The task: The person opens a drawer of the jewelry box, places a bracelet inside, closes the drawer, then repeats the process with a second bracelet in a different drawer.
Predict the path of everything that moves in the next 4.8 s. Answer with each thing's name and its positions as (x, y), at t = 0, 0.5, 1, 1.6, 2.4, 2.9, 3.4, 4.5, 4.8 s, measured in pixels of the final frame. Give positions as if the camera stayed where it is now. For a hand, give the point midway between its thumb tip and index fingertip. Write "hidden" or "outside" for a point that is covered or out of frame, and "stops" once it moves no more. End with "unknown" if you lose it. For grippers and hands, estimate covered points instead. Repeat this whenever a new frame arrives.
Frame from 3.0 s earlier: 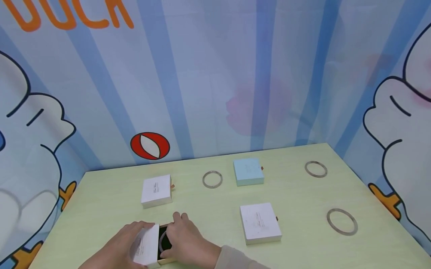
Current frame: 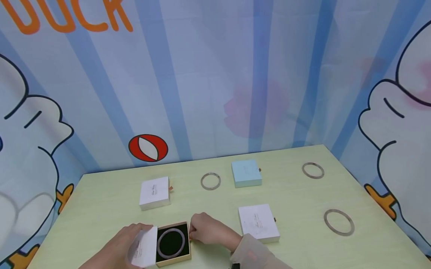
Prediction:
right hand: (194, 229) (196, 229) (195, 227) (195, 227) (192, 228) (192, 228) (190, 228) (186, 232) (186, 232)

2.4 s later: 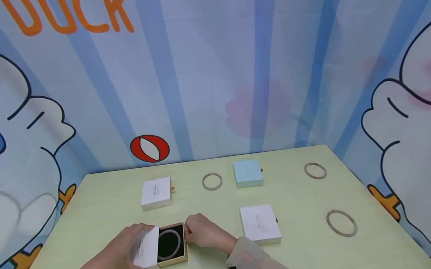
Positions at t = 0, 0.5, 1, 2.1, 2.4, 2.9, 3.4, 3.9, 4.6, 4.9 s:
right hand: (193, 229) (193, 228) (191, 229) (187, 232) (187, 233) (186, 233) stops

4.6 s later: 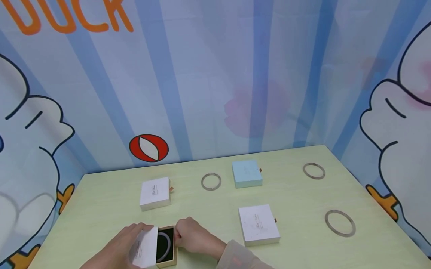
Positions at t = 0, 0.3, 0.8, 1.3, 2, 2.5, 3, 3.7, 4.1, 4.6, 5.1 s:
right hand: (183, 234) (182, 234) (181, 234) (180, 234) (179, 235) (179, 235) (178, 235) (178, 235) (177, 236) stops

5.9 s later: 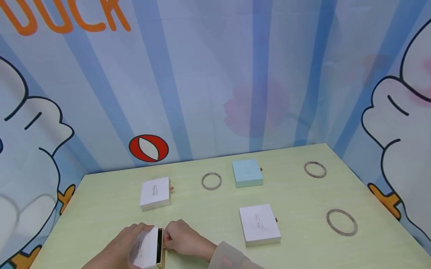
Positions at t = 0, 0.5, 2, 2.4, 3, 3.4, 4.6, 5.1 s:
left hand: (158, 239) (158, 240) (159, 239) (159, 239) (160, 232) (158, 219) (154, 188) (159, 182)
right hand: (172, 237) (171, 237) (166, 239) (166, 238) (166, 223) (167, 209) (173, 182) (175, 182)

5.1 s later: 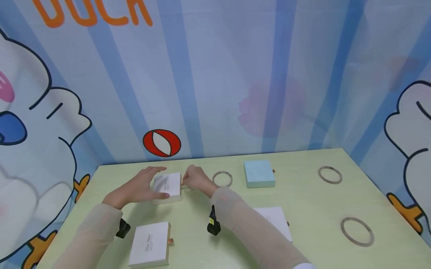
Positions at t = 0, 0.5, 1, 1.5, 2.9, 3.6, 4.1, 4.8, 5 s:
left hand: (171, 178) (178, 177) (180, 180) stops
right hand: (186, 178) (185, 182) (184, 182) (185, 183) (187, 182) (191, 181) (193, 180) (196, 178) (197, 179)

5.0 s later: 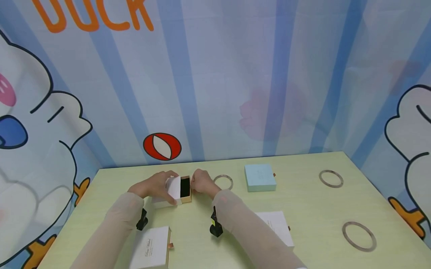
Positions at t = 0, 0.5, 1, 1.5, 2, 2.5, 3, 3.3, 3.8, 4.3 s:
right hand: (197, 182) (197, 182) (198, 181) (199, 181) (201, 181) (201, 182) (203, 182) (204, 182) stops

